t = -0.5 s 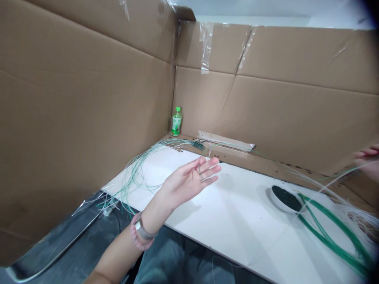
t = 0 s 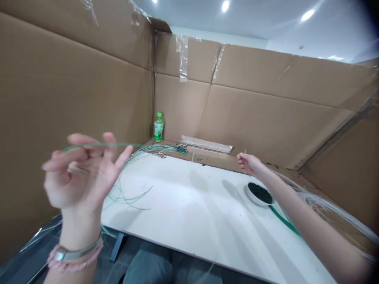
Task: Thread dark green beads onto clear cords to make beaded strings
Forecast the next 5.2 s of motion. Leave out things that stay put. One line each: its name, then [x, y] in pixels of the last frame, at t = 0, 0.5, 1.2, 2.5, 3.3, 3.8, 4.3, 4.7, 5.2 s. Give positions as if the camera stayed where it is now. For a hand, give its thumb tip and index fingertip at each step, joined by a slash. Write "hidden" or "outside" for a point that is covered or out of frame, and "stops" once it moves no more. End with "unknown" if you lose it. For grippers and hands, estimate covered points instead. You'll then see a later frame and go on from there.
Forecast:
thin green cord: [98, 145] [168, 194] [168, 194] [168, 194] [172, 187] [175, 186] [173, 188] [172, 188] [208, 183]
clear cord: [234, 217] [207, 220] [206, 219] [215, 210] [227, 217] [235, 222] hidden hidden hidden
right hand: [237, 152]/[236, 159] [226, 161]/[217, 168] [229, 175]/[213, 177] [272, 218]/[257, 217] [307, 218]/[298, 223] [224, 221]/[223, 202] [213, 221]/[203, 223] [225, 216]/[220, 240] unknown

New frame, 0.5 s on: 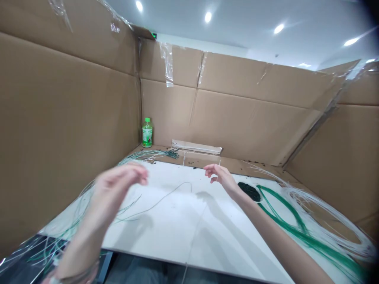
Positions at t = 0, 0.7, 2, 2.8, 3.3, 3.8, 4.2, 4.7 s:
thin green cord: [160, 200] [160, 200] [160, 200] [158, 195] [156, 195] [154, 198] [153, 197] [196, 187]
clear cord: [197, 225] [194, 224] [204, 215] [215, 220] [223, 224] hidden hidden hidden
right hand: [213, 164]/[205, 170] [215, 177]/[201, 180] [258, 216]/[246, 217] [288, 212]/[280, 218] [212, 225]/[211, 205] [200, 227]/[191, 230] [213, 219]/[209, 246] unknown

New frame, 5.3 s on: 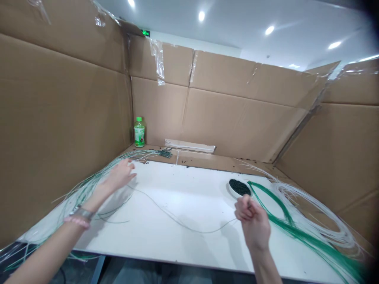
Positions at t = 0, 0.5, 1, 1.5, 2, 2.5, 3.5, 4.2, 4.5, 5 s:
thin green cord: [175, 220] [136, 213] [132, 211] [129, 209] [129, 182] stops
clear cord: hidden hidden [208, 219] [204, 210] [252, 162] hidden hidden hidden hidden hidden
pinch of dark green beads: hidden hidden hidden hidden hidden hidden [238, 187] [210, 183] stops
left hand: [142, 173]/[137, 173] [210, 223]/[209, 239] [196, 225]/[187, 249] [203, 211]/[200, 226] [167, 180]/[165, 187] [165, 182]/[163, 190] [166, 184]/[165, 192] stops
right hand: [251, 200]/[249, 212] [224, 205]/[216, 220] [221, 205]/[210, 215] [213, 204]/[200, 206] [263, 168]/[259, 166] unknown

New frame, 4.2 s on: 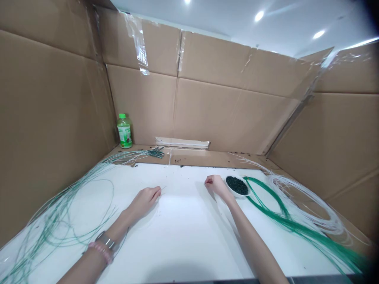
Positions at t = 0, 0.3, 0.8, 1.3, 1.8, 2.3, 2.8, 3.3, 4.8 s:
right hand: [203, 183]/[204, 183] [204, 183]/[205, 184] [204, 184]/[205, 185] [205, 184]/[206, 184] [206, 184]/[208, 184] [207, 183]/[209, 183] [210, 180]/[212, 181] [208, 181]/[209, 181] [231, 183]/[234, 185]

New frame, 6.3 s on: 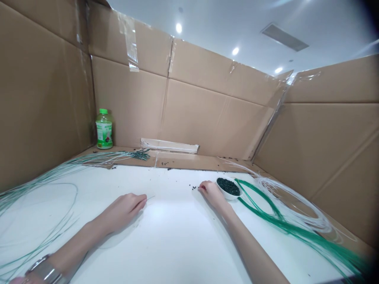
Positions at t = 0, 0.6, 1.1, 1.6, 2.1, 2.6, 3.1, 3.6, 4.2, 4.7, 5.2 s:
pinch of dark green beads: hidden hidden hidden hidden [226, 186] [224, 187] [217, 178] [199, 188] stops
right hand: [199, 188]/[200, 190] [197, 187]/[200, 191] [198, 185]/[201, 188] [198, 185]/[200, 189] [225, 183]/[226, 184] [223, 186]/[226, 187] [215, 179]/[216, 179] [197, 185]/[199, 188] stops

